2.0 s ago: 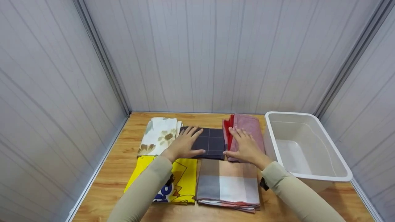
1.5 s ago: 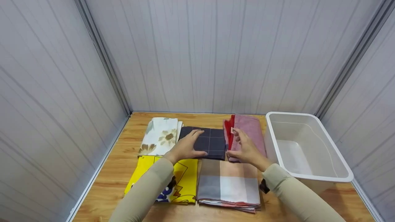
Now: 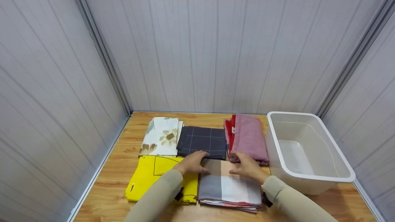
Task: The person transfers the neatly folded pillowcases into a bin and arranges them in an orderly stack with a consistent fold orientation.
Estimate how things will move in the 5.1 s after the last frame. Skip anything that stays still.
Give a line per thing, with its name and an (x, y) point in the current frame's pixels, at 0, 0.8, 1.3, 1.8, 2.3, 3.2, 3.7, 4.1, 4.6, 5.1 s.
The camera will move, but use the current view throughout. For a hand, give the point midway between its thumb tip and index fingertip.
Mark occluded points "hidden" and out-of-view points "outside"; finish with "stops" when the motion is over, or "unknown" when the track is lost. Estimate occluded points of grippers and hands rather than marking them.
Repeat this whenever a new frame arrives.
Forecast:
grey, white and peach checked pillowcase: (230, 184) (230, 184) (230, 184) (226, 181) (222, 178) (223, 177) (226, 164) (227, 155) (226, 146) (229, 137)
left hand: (208, 162) (211, 165) (211, 163) (210, 159) (207, 155) (208, 153) (202, 155) (200, 150) (203, 144) (210, 141)
right hand: (228, 162) (228, 167) (228, 165) (228, 163) (228, 167) (221, 163) (223, 150) (225, 142) (230, 134) (237, 130)

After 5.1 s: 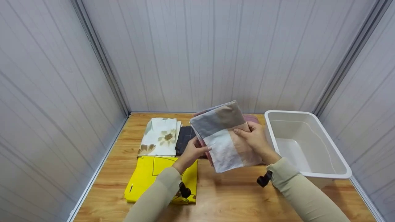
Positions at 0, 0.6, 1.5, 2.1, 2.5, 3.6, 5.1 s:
grey, white and peach checked pillowcase: (226, 136) (228, 134) (234, 132) (248, 126) (259, 124) (281, 126) (300, 138)
left hand: (208, 141) (209, 133) (215, 127) (227, 120) (238, 118) (262, 122) (284, 135)
right hand: (235, 129) (240, 126) (245, 127) (259, 120) (272, 116) (293, 119) (314, 132)

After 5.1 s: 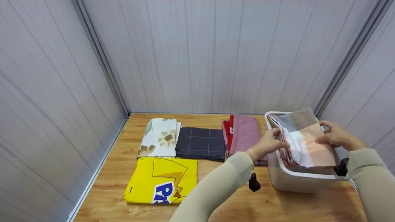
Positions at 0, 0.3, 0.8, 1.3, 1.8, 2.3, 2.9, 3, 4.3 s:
grey, white and peach checked pillowcase: (302, 139) (304, 140) (297, 158) stops
left hand: (285, 137) (289, 140) (281, 134) (270, 131) (257, 130) (245, 130) (230, 130) (226, 130) (195, 139)
right hand: (314, 134) (316, 135) (315, 137) (303, 134) (287, 129) (273, 124) (258, 122) (255, 122) (227, 135)

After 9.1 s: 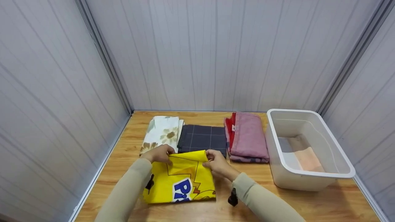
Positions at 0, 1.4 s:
yellow cartoon-print pillowcase: (180, 177) (201, 164)
left hand: (172, 161) (184, 144)
right hand: (200, 160) (224, 149)

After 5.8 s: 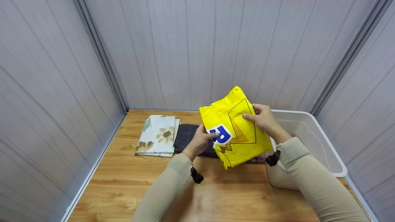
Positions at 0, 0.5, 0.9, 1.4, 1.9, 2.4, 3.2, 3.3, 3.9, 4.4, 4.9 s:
yellow cartoon-print pillowcase: (235, 129) (234, 130) (240, 132) (244, 131) (252, 128) (261, 128) (281, 130) (283, 130) (297, 132) (301, 140) (301, 142)
left hand: (216, 126) (213, 121) (221, 125) (225, 121) (232, 117) (240, 116) (257, 119) (259, 120) (272, 123) (277, 131) (278, 132)
right hand: (241, 111) (242, 117) (248, 120) (254, 119) (263, 118) (273, 118) (291, 119) (293, 119) (307, 120) (312, 129) (313, 133)

